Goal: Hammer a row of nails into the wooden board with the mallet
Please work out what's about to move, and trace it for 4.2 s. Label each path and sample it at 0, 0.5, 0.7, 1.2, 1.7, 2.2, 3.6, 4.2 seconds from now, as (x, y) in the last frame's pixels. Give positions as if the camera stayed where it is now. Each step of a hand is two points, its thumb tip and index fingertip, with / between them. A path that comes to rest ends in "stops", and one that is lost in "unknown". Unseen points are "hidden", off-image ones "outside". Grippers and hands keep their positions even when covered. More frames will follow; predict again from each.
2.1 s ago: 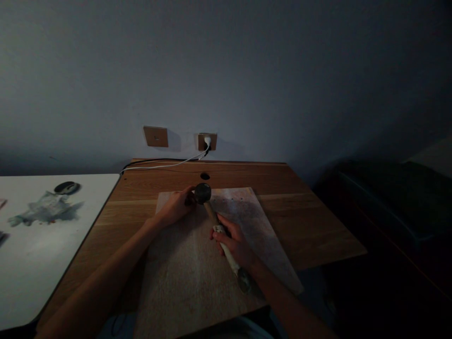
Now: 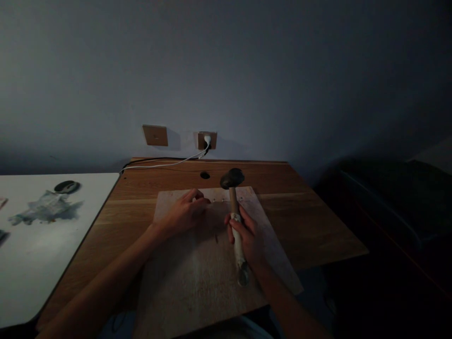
rubber mallet with black head and pale handle: (236, 221) (235, 224) (232, 224) (220, 231) (214, 226) (212, 230) (211, 232) (227, 218)
left hand: (201, 213)/(209, 206) (208, 217)/(213, 219) (193, 198)/(198, 194) (187, 202)/(192, 200) (186, 204)/(191, 199) (185, 205)/(189, 191) (184, 205)/(190, 193) (195, 208)/(198, 201)
right hand: (229, 219)/(226, 212) (228, 220)/(225, 215) (226, 221)/(222, 214) (214, 231)/(207, 213) (208, 225)/(204, 221) (206, 232)/(198, 221) (204, 235)/(199, 228) (221, 217)/(217, 211)

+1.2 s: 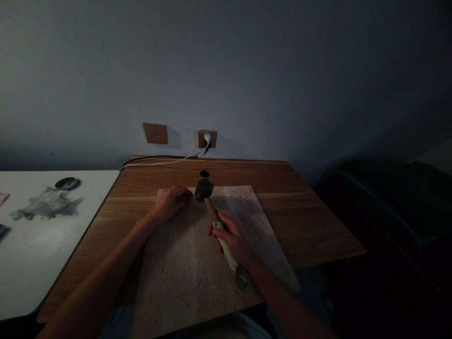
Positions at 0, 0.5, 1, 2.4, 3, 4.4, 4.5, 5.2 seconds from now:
rubber mallet with black head and pale handle: (218, 229) (212, 224) (210, 228) (209, 230) (226, 216) (212, 227) stops
left hand: (186, 200)/(191, 198) (186, 202)/(190, 197) (184, 203)/(189, 190) (183, 203)/(189, 191) (194, 206)/(197, 199) (178, 204)/(182, 202) stops
right hand: (212, 229)/(206, 212) (206, 223)/(203, 218) (204, 230)/(197, 219) (203, 232)/(197, 225) (219, 216)/(216, 209) (206, 228)/(199, 214) stops

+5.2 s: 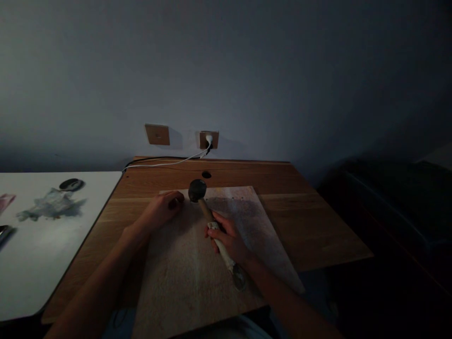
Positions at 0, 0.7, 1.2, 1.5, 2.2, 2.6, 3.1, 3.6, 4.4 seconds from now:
rubber mallet with black head and pale handle: (213, 229) (209, 229) (213, 230) (214, 230) (213, 233) (215, 232) (228, 227) (255, 264) (243, 260)
left hand: (179, 204)/(183, 202) (180, 204)/(181, 189) (179, 204)/(181, 189) (178, 205)/(181, 191) (178, 205)/(182, 191) (178, 205)/(182, 191) (181, 206)/(185, 192) (183, 196)/(183, 192) (174, 188)/(175, 187)
right hand: (208, 231)/(200, 217) (197, 234)/(189, 219) (197, 235)/(189, 221) (197, 236)/(189, 224) (196, 238)/(189, 227) (196, 238)/(190, 228) (217, 226)/(224, 198) (241, 248)/(236, 246) (216, 257)/(218, 244)

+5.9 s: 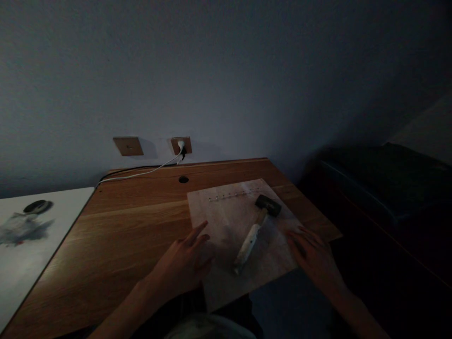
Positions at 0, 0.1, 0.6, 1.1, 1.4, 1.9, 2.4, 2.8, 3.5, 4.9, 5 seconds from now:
pale wooden board: (242, 234) (259, 227) (273, 217) (270, 220) (246, 236) (209, 253) (202, 259) stops
left hand: (207, 259)/(211, 244) (224, 254)/(228, 240) (259, 270)/(262, 253) (251, 262)/(255, 245) (204, 273)/(215, 262) (141, 312)/(158, 287) unknown
right hand: (290, 241)/(284, 234) (303, 233)/(297, 228) (334, 229)/(334, 221) (334, 229)/(336, 222) (317, 259)/(314, 244) (281, 292)/(279, 267) (284, 295)/(279, 274) (255, 245)/(249, 227) (248, 228)/(242, 211) (226, 199)/(222, 200) (225, 198)/(221, 198)

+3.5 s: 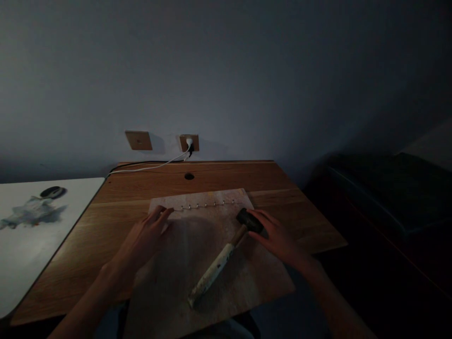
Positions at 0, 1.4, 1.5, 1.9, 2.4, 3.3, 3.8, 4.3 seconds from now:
left hand: (169, 223)/(174, 212) (173, 208)/(176, 205) (173, 209)/(178, 206) (176, 208)/(183, 207) (181, 205)/(186, 202) (185, 205)/(184, 208) (180, 208)/(186, 206) (184, 209)/(192, 210)
right hand: (251, 228)/(246, 211) (231, 198)/(227, 199) (229, 197)/(226, 197) (228, 199)/(225, 199) (226, 201)/(223, 201) (224, 200)/(223, 204) (218, 201)/(215, 203) (216, 201)/(215, 203)

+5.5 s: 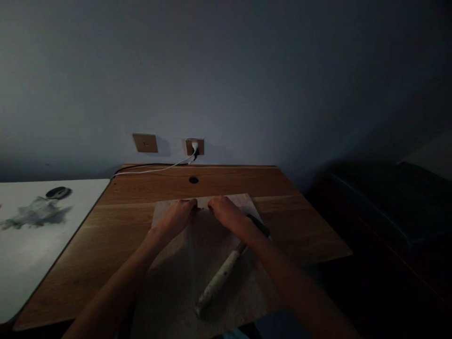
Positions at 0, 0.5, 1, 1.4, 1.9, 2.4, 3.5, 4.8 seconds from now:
bunch of small metal nails: hidden hidden (185, 204) (183, 206) (184, 208) (184, 208) hidden (181, 227)
right hand: (212, 208)/(210, 212) (203, 207)/(199, 210) (202, 206)/(199, 210) (201, 208)/(198, 212) (200, 208)/(197, 212) (200, 210)/(195, 213) (230, 215)/(223, 215) (237, 245)/(236, 228)

